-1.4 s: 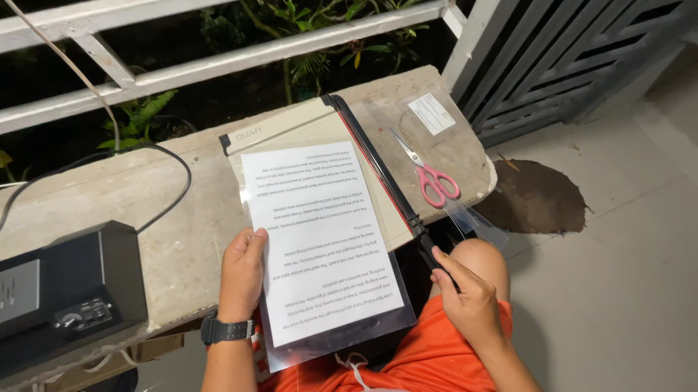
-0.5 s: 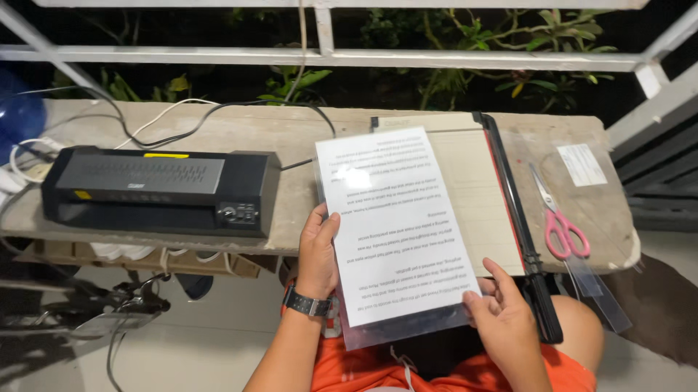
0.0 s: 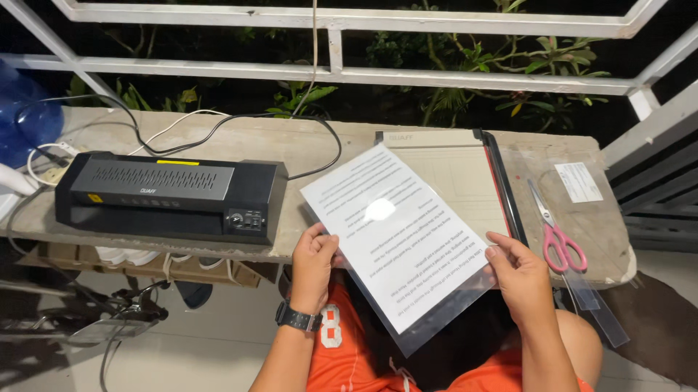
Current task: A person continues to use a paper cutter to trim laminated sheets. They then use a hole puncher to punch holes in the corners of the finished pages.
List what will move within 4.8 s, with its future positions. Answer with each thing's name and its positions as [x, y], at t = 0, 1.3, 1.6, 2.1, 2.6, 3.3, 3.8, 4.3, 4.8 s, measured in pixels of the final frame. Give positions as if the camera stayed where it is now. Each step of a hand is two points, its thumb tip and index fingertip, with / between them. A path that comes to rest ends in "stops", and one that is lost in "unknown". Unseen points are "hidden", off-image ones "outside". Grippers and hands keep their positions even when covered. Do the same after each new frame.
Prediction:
laminated Little Red Riding Hood sheet: [395, 238] [428, 248] [426, 245] [433, 242] [374, 222] stops
left hand: [334, 236]/[327, 223] [358, 273]/[365, 258] [354, 279]/[352, 263] [375, 259]/[364, 236] [332, 261]/[333, 251] [122, 233]/[125, 229] [87, 250]/[92, 246] outside outside
right hand: [491, 250]/[488, 235] [484, 176]/[490, 156] [484, 245]/[483, 228] unknown

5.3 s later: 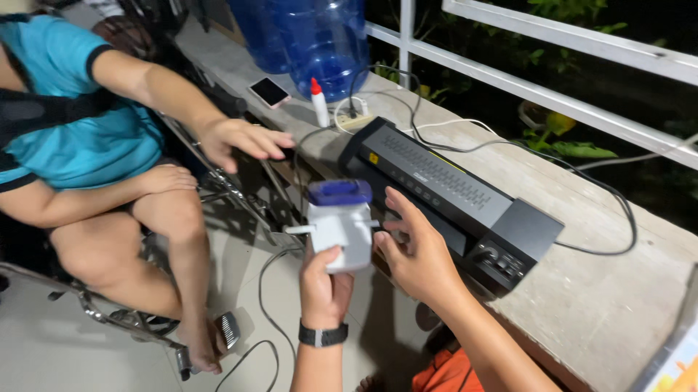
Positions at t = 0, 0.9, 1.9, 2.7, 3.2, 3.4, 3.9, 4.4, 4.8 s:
laminated Little Red Riding Hood sheet: [678, 368] [678, 368] [678, 368] outside outside outside outside outside outside
blue and white hole puncher: [340, 224] outside outside [622, 322] [584, 300] [615, 303] outside outside outside
left hand: [340, 247]/[330, 215] outside outside [614, 353]/[606, 309] [583, 326]/[573, 289] [615, 334]/[609, 303] outside [589, 324]/[594, 335] outside
right hand: [382, 235]/[389, 191] outside outside outside outside outside outside outside outside

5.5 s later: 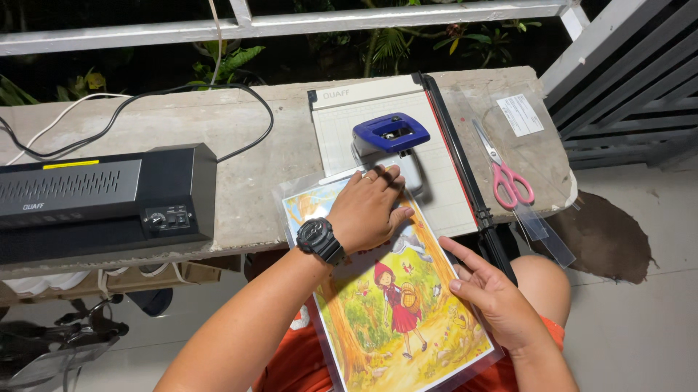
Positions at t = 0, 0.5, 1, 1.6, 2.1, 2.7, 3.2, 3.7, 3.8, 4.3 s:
laminated Little Red Riding Hood sheet: [390, 281] [384, 272] [384, 270] [375, 269] stops
left hand: [413, 210]/[402, 182] [413, 212]/[402, 184] [417, 208]/[402, 180] [404, 206]/[402, 179] [401, 210]/[397, 181] [400, 209]/[398, 177] [391, 203]/[393, 178] [396, 198]/[389, 170] stops
right hand: [449, 282]/[438, 241] [440, 273]/[430, 233] [442, 275]/[432, 238] [409, 210]/[412, 180] [416, 196]/[413, 180] [407, 175]/[410, 153] [400, 178]/[394, 162] [399, 178]/[394, 161] [399, 177]/[394, 161] [398, 179]/[398, 172]

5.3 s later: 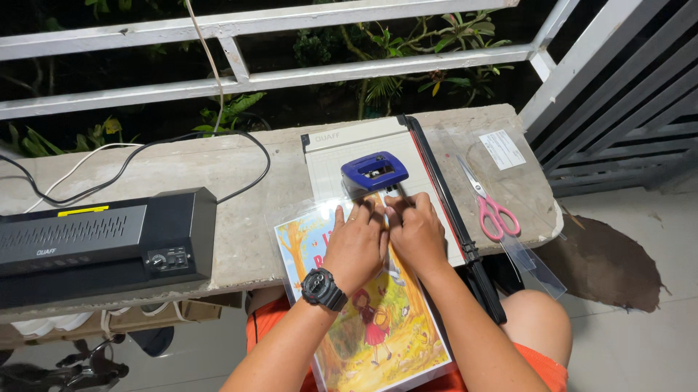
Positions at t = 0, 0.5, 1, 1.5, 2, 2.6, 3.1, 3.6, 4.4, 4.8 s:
laminated Little Red Riding Hood sheet: [363, 298] [363, 294] [331, 289] [338, 284] [316, 291] [300, 295] [297, 298] [299, 314] [344, 342] [393, 340]
blue and white hole puncher: [375, 183] [377, 183] [379, 188] [424, 180] [472, 195] [441, 215] [402, 204] [397, 201] [390, 197] [390, 197]
left hand: [386, 233]/[381, 207] [387, 234]/[381, 207] [368, 240]/[357, 229] [364, 240]/[356, 230] [350, 232]/[340, 213] [355, 239]/[350, 229] [337, 231]/[329, 210] [326, 221]/[300, 200] [318, 222]/[318, 208] [373, 226]/[368, 215]
right hand: [389, 212]/[389, 208] [395, 207]/[400, 190] [400, 184]/[394, 170] [458, 183]/[464, 171] [532, 209]/[524, 176] [494, 200]/[481, 180] [443, 198]/[445, 180] [404, 224]/[429, 197] [399, 312]/[399, 275] [442, 306]/[440, 274]

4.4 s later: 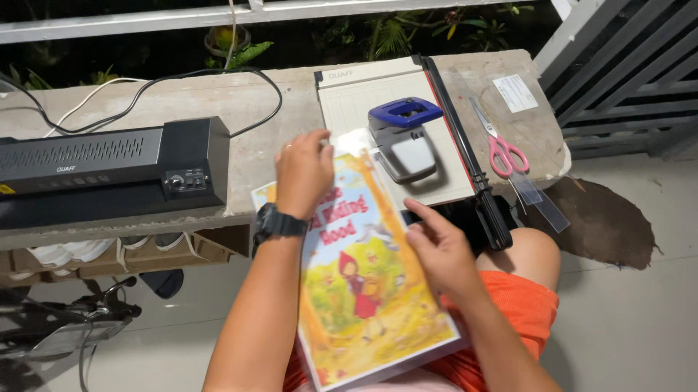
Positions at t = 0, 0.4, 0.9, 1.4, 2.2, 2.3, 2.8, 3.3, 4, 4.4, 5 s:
laminated Little Red Riding Hood sheet: [354, 264] [401, 264] [398, 252] [395, 249] [393, 250] stops
left hand: [330, 150]/[330, 137] [384, 159]/[379, 149] [392, 166]/[386, 160] [402, 173]/[401, 152] [403, 166]/[401, 143] [403, 165]/[402, 143] [404, 165]/[402, 143] [402, 170]/[401, 148] [395, 174]/[398, 156] [397, 174]/[402, 150] [398, 173]/[399, 148]
right hand: [408, 236]/[409, 202] [449, 230]/[448, 202] [445, 215]/[442, 190] [441, 214]/[438, 188] [443, 216]/[440, 190] [443, 213]/[439, 189] [414, 171]/[409, 154] [414, 172]/[409, 153] [424, 157]/[406, 145] [428, 170]/[407, 161] [427, 182]/[438, 158]

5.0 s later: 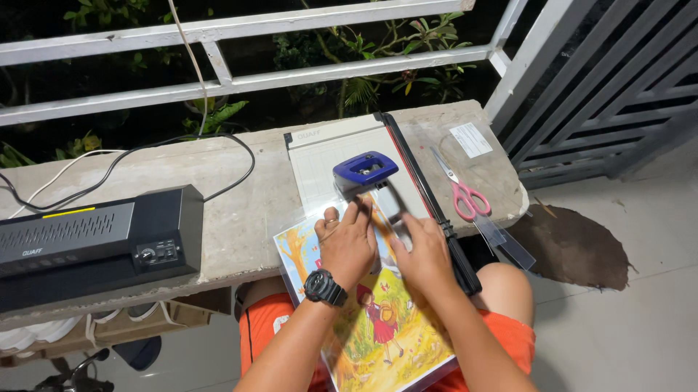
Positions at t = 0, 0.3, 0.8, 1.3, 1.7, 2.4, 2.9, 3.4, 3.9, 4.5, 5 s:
laminated Little Red Riding Hood sheet: [365, 303] [365, 319] [382, 323] [308, 308] [310, 286] [315, 280] [317, 272] stops
left hand: [368, 227]/[368, 202] [374, 245]/[372, 220] [319, 262]/[290, 239] [304, 221]/[320, 214] [314, 201]/[319, 204] [325, 195]/[327, 201] [326, 193]/[328, 200] [334, 192]/[330, 188] [376, 225]/[369, 211] [374, 225]/[369, 204] [374, 228]/[363, 207]
right hand: [397, 234]/[404, 210] [392, 264]/[403, 240] [423, 281]/[428, 259] [377, 311]/[363, 318] [371, 296]/[372, 303] [371, 289]/[359, 287] [376, 292]/[365, 297] [375, 293]/[376, 300] stops

